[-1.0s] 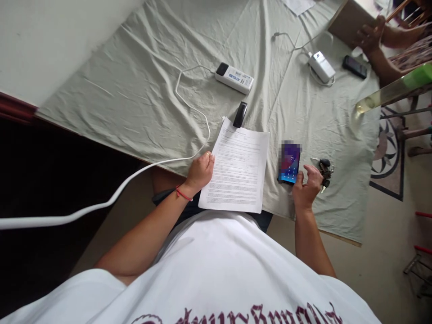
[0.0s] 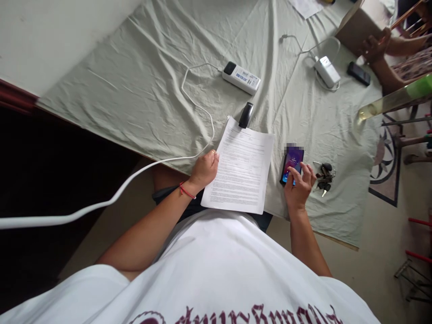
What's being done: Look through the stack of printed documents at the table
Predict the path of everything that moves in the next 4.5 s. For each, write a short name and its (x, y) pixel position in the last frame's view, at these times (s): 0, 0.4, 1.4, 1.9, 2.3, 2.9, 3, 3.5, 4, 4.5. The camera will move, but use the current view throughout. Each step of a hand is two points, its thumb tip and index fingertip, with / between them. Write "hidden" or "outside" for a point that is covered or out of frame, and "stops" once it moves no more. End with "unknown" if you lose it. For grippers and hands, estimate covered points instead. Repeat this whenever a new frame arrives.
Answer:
stack of printed documents: (239, 168) (239, 169) (235, 167) (226, 174) (228, 178) (237, 173) (237, 163) (236, 153) (238, 154) (238, 156)
left hand: (218, 154)/(214, 163) (217, 154)/(213, 162) (215, 154)/(210, 164) (208, 160)/(206, 168) (212, 163)/(206, 172) (211, 163)/(207, 172) (212, 156)/(206, 165) (213, 147)/(209, 147) (211, 148)/(208, 151) (211, 146)/(204, 154)
right hand: (290, 173)/(286, 169) (290, 173)/(286, 169) (270, 180)/(266, 173) (270, 166)/(268, 163) (257, 171)/(254, 174) (265, 176)/(262, 174) (266, 169)/(264, 167) (261, 149)/(268, 148) (269, 147)/(270, 158) (269, 149)/(271, 157)

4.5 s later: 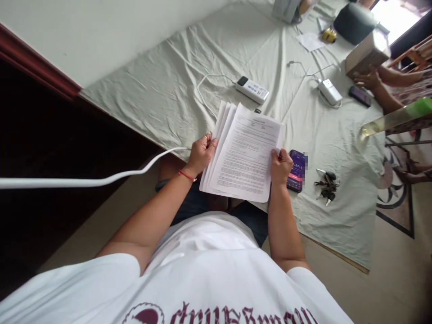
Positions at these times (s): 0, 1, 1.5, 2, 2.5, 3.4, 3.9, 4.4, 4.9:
stack of printed documents: (243, 153) (253, 146) (249, 152) (253, 153) (253, 147) (253, 146) (247, 153) stops
left hand: (219, 139)/(212, 147) (219, 140)/(215, 146) (220, 140)/(214, 133) (221, 142)/(222, 142) (220, 143)/(223, 147) (217, 138)/(214, 130) (216, 141)/(220, 142) stops
right hand: (273, 150)/(275, 159) (284, 147)/(286, 148) unknown

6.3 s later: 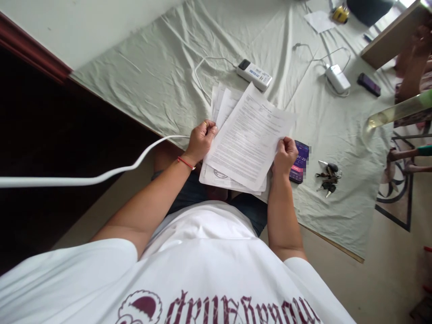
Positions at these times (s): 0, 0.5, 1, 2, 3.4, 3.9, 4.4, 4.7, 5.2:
stack of printed documents: (248, 140) (245, 143) (241, 143) (244, 141) (245, 140) (244, 147) (249, 149) stops
left hand: (217, 128)/(216, 132) (217, 128)/(216, 132) (216, 129)/(217, 132) (216, 128)/(216, 122) (217, 125)/(215, 127) (213, 136)/(211, 130) (206, 134)/(210, 135) (211, 137)/(214, 138) (214, 136)/(209, 144)
right hand: (281, 140)/(279, 139) (276, 139)/(274, 139) (269, 142)/(273, 135) (275, 141)/(273, 145) (276, 140)/(275, 145) (273, 144)/(273, 147) (279, 143)/(280, 149) (276, 143)/(279, 149) (273, 144)/(276, 150)

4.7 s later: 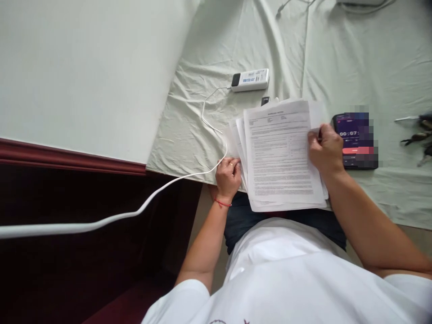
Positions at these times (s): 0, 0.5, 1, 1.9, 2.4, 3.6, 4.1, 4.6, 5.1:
left hand: (238, 164)/(241, 162) (240, 161)/(239, 170) (238, 162)/(240, 164) (231, 160)/(231, 167) stops
right hand: (309, 133)/(316, 139) (305, 136)/(313, 141) (300, 135)/(308, 142) (317, 124)/(320, 134) (320, 122)/(320, 131) (314, 125)/(317, 134) (311, 126)/(314, 135) (299, 134)/(303, 134) (307, 135)/(312, 139)

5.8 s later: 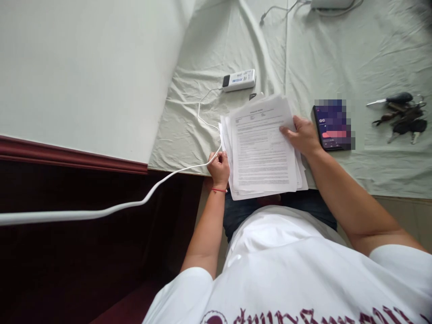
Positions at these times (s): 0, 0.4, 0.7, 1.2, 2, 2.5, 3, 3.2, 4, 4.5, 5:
right hand: (281, 128)/(284, 127) (285, 126)/(286, 128) (288, 121)/(289, 123) (286, 120)/(289, 124) (285, 120)/(288, 123) (286, 121)/(288, 124) (283, 128)/(285, 130) (281, 130)/(283, 132) (278, 131)/(283, 132) (285, 122)/(294, 128) (289, 118)/(295, 125)

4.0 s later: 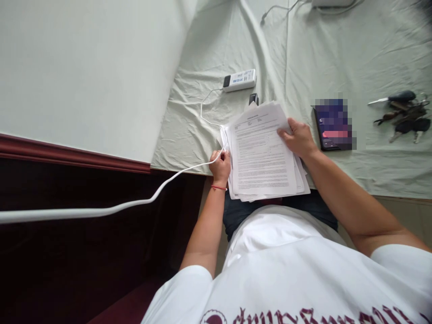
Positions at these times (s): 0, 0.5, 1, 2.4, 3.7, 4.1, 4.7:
right hand: (278, 131)/(283, 132) (285, 122)/(294, 128) (289, 117)/(295, 125) (282, 126)/(284, 128) (299, 107)/(298, 118) (302, 111)/(301, 109) (300, 112)/(294, 107)

